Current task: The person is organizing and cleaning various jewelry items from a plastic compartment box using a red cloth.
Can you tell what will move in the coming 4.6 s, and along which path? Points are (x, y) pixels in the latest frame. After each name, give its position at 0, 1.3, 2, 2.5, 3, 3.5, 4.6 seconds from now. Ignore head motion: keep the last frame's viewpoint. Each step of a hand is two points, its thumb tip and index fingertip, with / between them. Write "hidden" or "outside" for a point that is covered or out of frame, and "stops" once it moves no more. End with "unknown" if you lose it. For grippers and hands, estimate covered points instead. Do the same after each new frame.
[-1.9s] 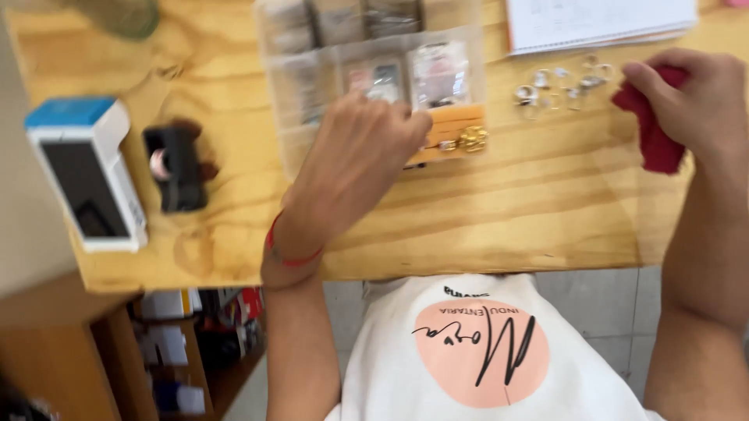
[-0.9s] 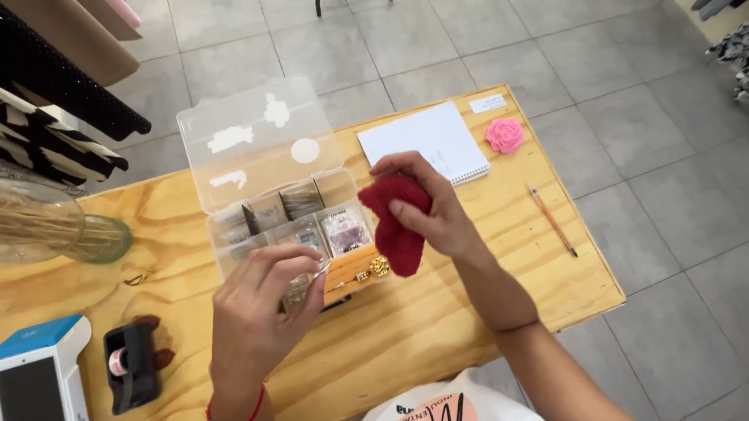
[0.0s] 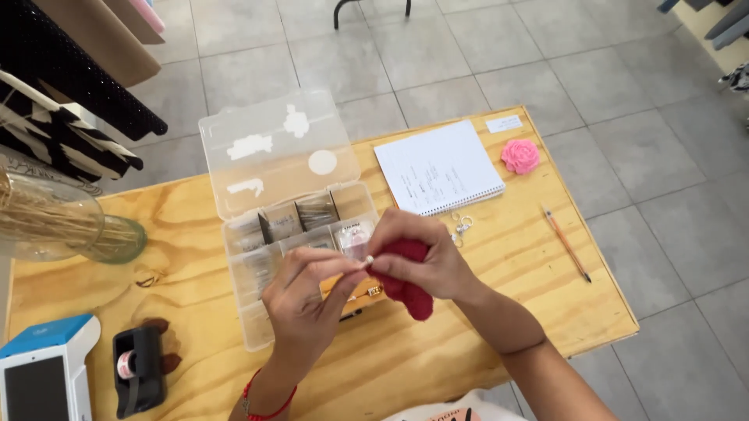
red cloth: (406, 278) (382, 268) (448, 276) (467, 318) stops
silver pearl ring: (366, 262) (372, 229) (390, 244) (439, 277) (406, 256) (371, 213) (420, 225)
left hand: (360, 265)/(353, 263) (367, 235)/(367, 232) (387, 246)/(385, 240) (430, 275)/(432, 276) (412, 272)/(405, 243) (368, 223)/(369, 211) (399, 228)/(399, 206)
right hand: (379, 254)/(375, 238) (382, 235)/(381, 217) (417, 254)/(410, 243) (462, 294)/(459, 238) (406, 264)/(420, 240) (371, 275)/(359, 213) (393, 272)/(376, 183)

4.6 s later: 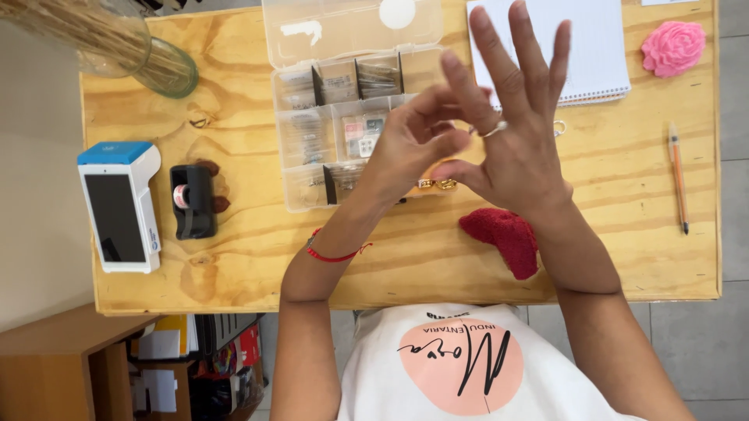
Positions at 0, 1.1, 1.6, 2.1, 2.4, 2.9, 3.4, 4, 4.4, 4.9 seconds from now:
silver pearl ring: (495, 129) (518, 176) (485, 189) (464, 184) (463, 189) (452, 166) (427, 135) (462, 165) (469, 169) (468, 167)
left hand: (464, 128)/(473, 98) (460, 278)/(467, 120) (459, 286)/(473, 113) (468, 202)/(464, 163) (465, 199)/(461, 178) (450, 173)/(451, 149) (411, 143)/(420, 88) (451, 172)/(453, 102) (459, 171)/(458, 104) (452, 180)/(450, 100)
right hand: (442, 182)/(451, 57) (476, 271)/(462, 132) (431, 266)/(464, 129) (439, 176)/(415, 138) (427, 201)/(410, 139) (439, 210)/(421, 143) (412, 266)/(388, 200) (421, 278)/(396, 219) (420, 282)/(399, 223) (420, 281)/(383, 215)

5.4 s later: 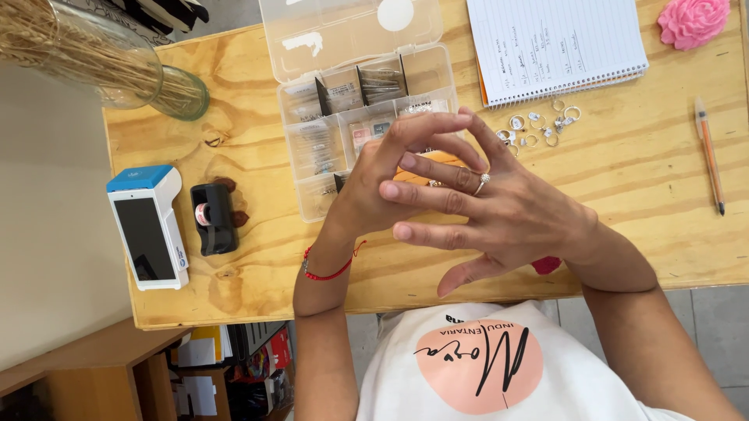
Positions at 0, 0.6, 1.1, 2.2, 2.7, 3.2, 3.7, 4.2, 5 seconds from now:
silver pearl ring: (482, 182) (719, 9) outside (662, 29) (549, 207) (550, 224) (659, 207) (580, 196) (505, 185)
left hand: (461, 194)/(461, 118) (366, 196)/(337, 109) (388, 205)/(369, 119) (455, 231)/(455, 159) (504, 229)/(524, 194) (520, 289)/(525, 254) (452, 278)/(415, 251) (476, 247)/(472, 211) (500, 187)/(502, 172)
right hand: (437, 299)/(395, 234) (516, 48)/outside outside (548, 76)/outside (469, 235)/(455, 241) (479, 258)/(456, 242) (550, 248)/(560, 228) (515, 234)/(543, 228) (466, 250)/(493, 230)

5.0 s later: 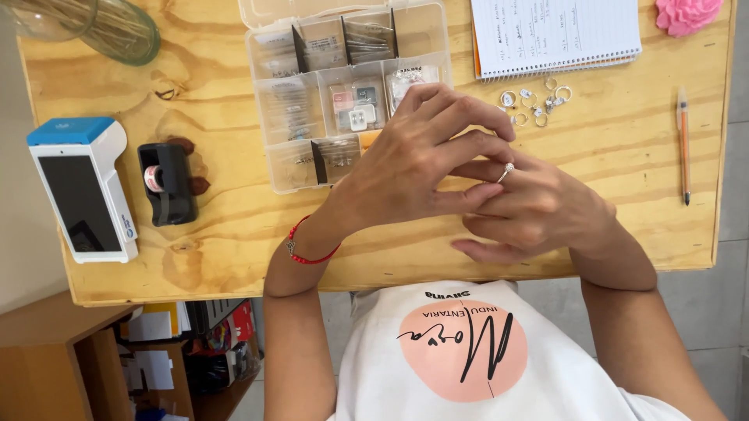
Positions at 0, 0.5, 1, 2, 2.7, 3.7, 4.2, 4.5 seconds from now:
silver pearl ring: (506, 172) (481, 148) (525, 170) (695, 88) outside (548, 40) (537, 43) (529, 96)
left hand: (502, 175)/(505, 158) (482, 167)/(481, 135) (514, 185)/(515, 154) (370, 131)/(381, 73) (387, 134)/(412, 105) (507, 43)/(520, 31) (503, 55)/outside (520, 111)/(520, 81)
right hand: (457, 240)/(485, 219) (495, 217)/(486, 153) (478, 222)/(464, 143) (607, 45)/(634, 82) outside/(744, 56) (452, 42)/outside (432, 58)/outside (436, 144)/(440, 43)

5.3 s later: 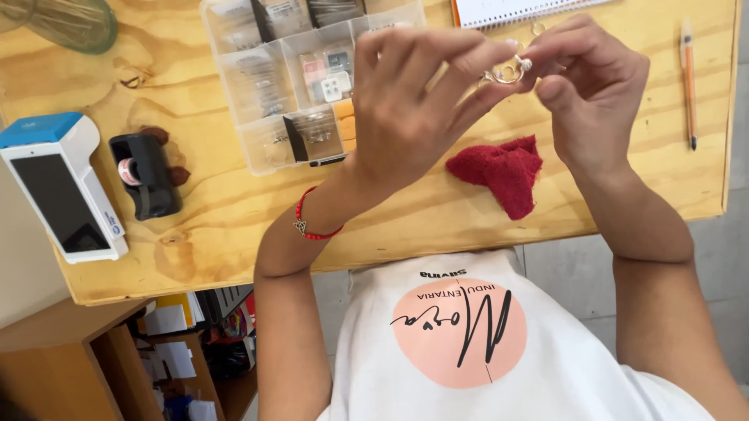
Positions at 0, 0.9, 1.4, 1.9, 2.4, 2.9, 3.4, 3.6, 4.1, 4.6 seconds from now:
red cloth: (501, 171) (501, 171) (501, 171) (485, 183) (528, 94) (512, 68) (509, 69) (495, 77) (454, 101) (478, 92)
silver pearl ring: (510, 69) (545, 72) stops
silver pearl ring: (375, 133) (375, 133) (375, 133) (362, 135) (452, 81) (456, 54) (443, 57) (440, 54) (426, 59) (446, 51)
left hand: (517, 77)/(502, 47) (283, 209)/(272, 157) (335, 125)/(344, 143) (359, 131)/(349, 132) (430, 86)/(425, 76) (442, 69)/(440, 44) (447, 76)/(432, 55) (440, 67)/(431, 55) (431, 65)/(419, 63) (449, 65)/(439, 58)
right hand: (546, 87)/(530, 58) (545, 66)/(559, 67) (552, 116)/(564, 114) (473, 184)/(473, 159) (511, 70)/(545, 19) (469, 58)/(511, 11) (468, 54)/(517, 15) (468, 53)/(511, 14) (456, 83)/(472, 43) (462, 51)/(483, 34)

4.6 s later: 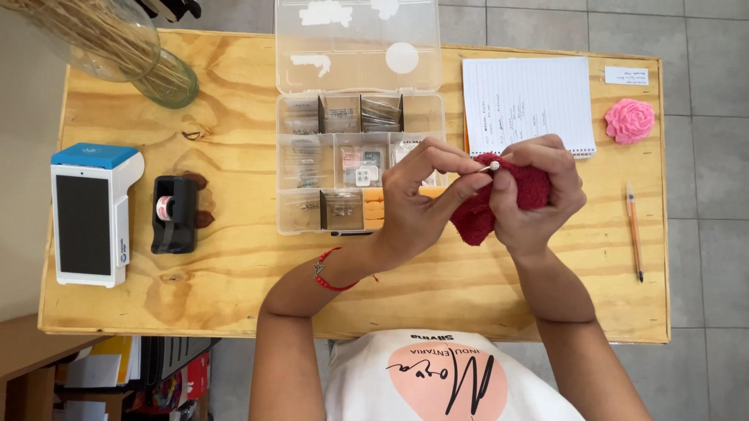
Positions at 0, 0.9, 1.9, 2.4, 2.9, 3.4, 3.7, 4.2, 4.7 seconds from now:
red cloth: (497, 196) (489, 189) (499, 265) (504, 267) (504, 267) (480, 264) (502, 277) (507, 223) (493, 256)
silver pearl ring: (490, 166) hidden (488, 260) (556, 196) (544, 189) (544, 189) (544, 189) hidden hidden
wide gold ring: (419, 211) (419, 211) (419, 211) (419, 211) (419, 211) (421, 211) (423, 194) (513, 177) (493, 199)
left hand: (488, 175)/(481, 169) (477, 154)/(474, 151) (478, 261)/(483, 253) (464, 273)/(466, 245) (395, 214)/(395, 210) (417, 213)/(411, 204) (415, 197)/(414, 196) (498, 199)/(508, 188) (480, 211)/(482, 205)
right hand: (495, 167)/(507, 159) (470, 162)/(481, 154) (481, 267)/(487, 258) (557, 197)/(559, 199) (557, 187)/(569, 199) (483, 277)/(482, 244) (498, 275)/(489, 242) (504, 211)/(519, 189) (478, 238)/(488, 219)

